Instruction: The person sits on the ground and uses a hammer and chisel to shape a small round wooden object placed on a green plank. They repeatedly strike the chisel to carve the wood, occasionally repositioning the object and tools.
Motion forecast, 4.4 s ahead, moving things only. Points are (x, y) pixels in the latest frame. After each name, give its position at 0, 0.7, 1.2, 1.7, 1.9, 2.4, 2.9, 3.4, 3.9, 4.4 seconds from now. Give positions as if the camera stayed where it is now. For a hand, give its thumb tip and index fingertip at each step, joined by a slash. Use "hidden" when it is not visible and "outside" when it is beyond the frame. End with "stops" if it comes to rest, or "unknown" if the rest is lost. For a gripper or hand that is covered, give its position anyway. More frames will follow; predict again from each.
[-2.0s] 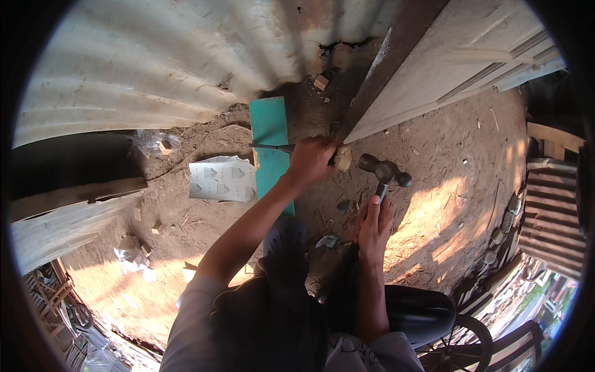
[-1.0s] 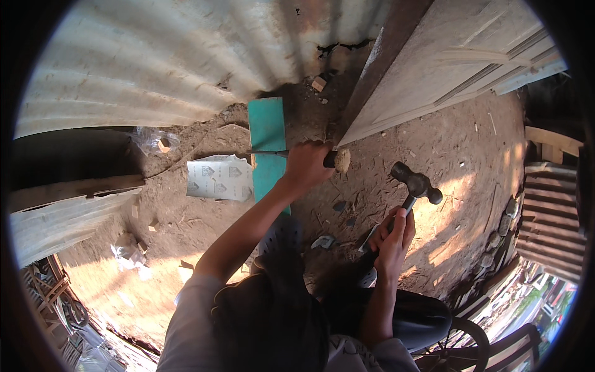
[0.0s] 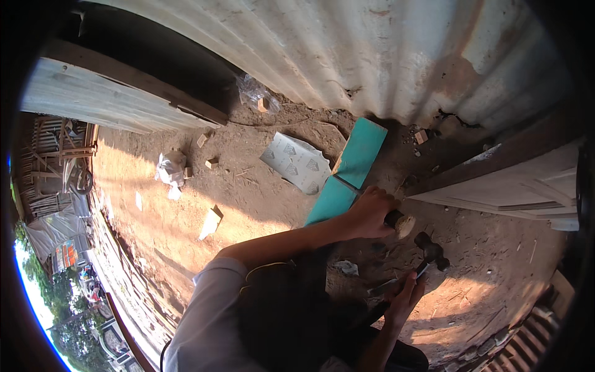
ball-peen hammer with black handle: (420, 270) (397, 226) (417, 244) (430, 267) (416, 253) (429, 259) (403, 240) (398, 229) (352, 227) (345, 224)
chisel with mushroomed wooden handle: (374, 205) (359, 170) (367, 197) (374, 196) (372, 199) (377, 192) (351, 166) (284, 170) (311, 214) (310, 215)
left hand: (391, 227)/(397, 208) (378, 186)/(372, 164) (390, 216)/(388, 199) (394, 213)/(389, 198) (390, 212)/(386, 197) (393, 211)/(390, 193) (363, 169)/(359, 160) (297, 158)/(296, 161) (318, 218)/(311, 216) (318, 221)/(311, 226)
right hand: (416, 270)/(409, 274) (392, 232)/(395, 227) (410, 247)/(406, 251) (416, 259)/(406, 263) (411, 257)/(402, 262) (421, 259)/(408, 267) (405, 231)/(390, 241) (396, 218)/(389, 229) (347, 214)/(346, 219) (340, 215)/(339, 219)

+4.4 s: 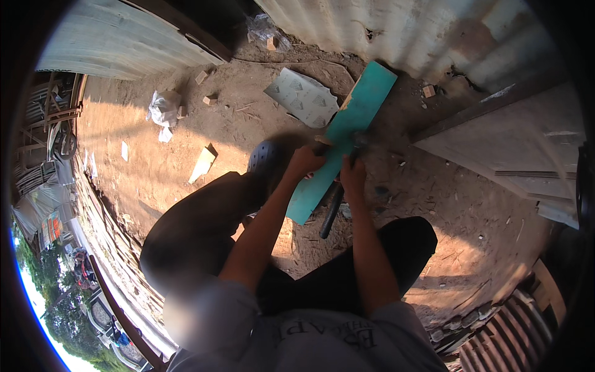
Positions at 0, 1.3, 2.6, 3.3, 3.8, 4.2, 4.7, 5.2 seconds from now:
ball-peen hammer with black handle: (350, 166) (367, 151) (437, 166) (426, 130) (436, 70) (438, 100) (442, 120) (400, 121)
chisel with mushroomed wooden handle: (314, 153) (152, 104) (243, 69) (353, 85) (375, 96) (366, 93) (362, 96) (367, 116)
left hand: (322, 160)/(314, 166) (166, 79)/(170, 78) (268, 66)/(261, 70) (376, 95)/(375, 87) (397, 113)/(400, 97) (389, 107)/(388, 95) (387, 109)/(384, 98) (378, 137)/(386, 108)
right hand: (345, 155)/(343, 161) (360, 149)/(361, 158) (424, 154)/(426, 165) (411, 119)/(414, 133) (418, 69)/(419, 92) (422, 99)/(416, 99) (425, 120)/(427, 97) (381, 116)/(388, 101)

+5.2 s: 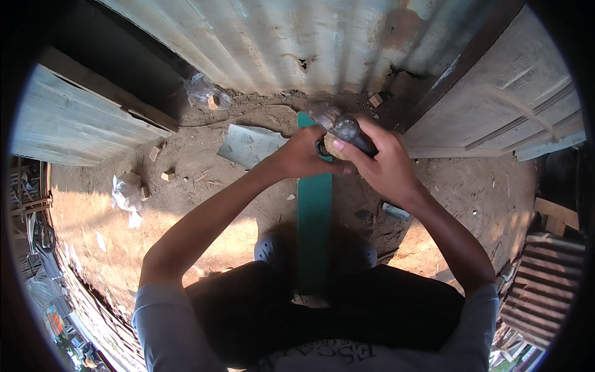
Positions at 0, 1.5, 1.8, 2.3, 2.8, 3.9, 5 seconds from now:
ball-peen hammer with black handle: (359, 141) (366, 118) (373, 117) (346, 122) (367, 132) (412, 126) (427, 197)
chisel with mushroomed wooden handle: (324, 149) (327, 133) (336, 132) (318, 134) (319, 137) (338, 135) (367, 162)
grey printed sheet of sandpaper: (251, 146) (171, 278) (174, 265) stops
left hand: (342, 165)/(341, 134) (178, 302)/(182, 303) (143, 260)/(142, 264) (347, 149)/(333, 112) (342, 140)/(339, 124) (356, 144)/(358, 130) (386, 172)/(384, 160)
right hand: (338, 144)/(341, 125) (348, 116)/(347, 102) (353, 118)/(354, 110) (333, 125)/(341, 117) (359, 132)/(362, 127) (394, 130)/(393, 116) (431, 190)/(422, 191)

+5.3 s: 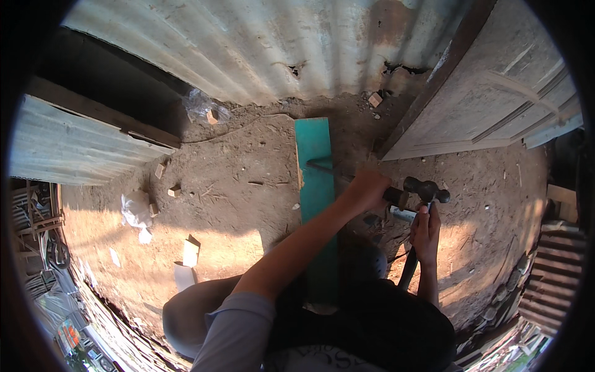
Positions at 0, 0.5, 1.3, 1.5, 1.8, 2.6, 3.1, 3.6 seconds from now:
ball-peen hammer with black handle: (423, 210) (426, 216) (440, 229) stops
chisel with mushroomed wooden handle: (366, 185) (353, 194) (325, 170) (335, 178) (364, 193) (360, 196) (338, 182) (371, 183)
left hand: (379, 199)/(381, 189) (370, 210)/(371, 199) (348, 184)/(348, 173) (356, 191)/(357, 180) (381, 208)/(383, 196) (377, 210)/(381, 196) (362, 194)/(359, 184) (388, 202)/(389, 189)
right hand: (424, 206)/(417, 210) (428, 210)/(419, 212) (444, 222)/(433, 223) (446, 222)/(434, 224) (443, 220)/(432, 223) (442, 220)/(431, 223) (446, 221)/(435, 223) (446, 215)/(435, 220)

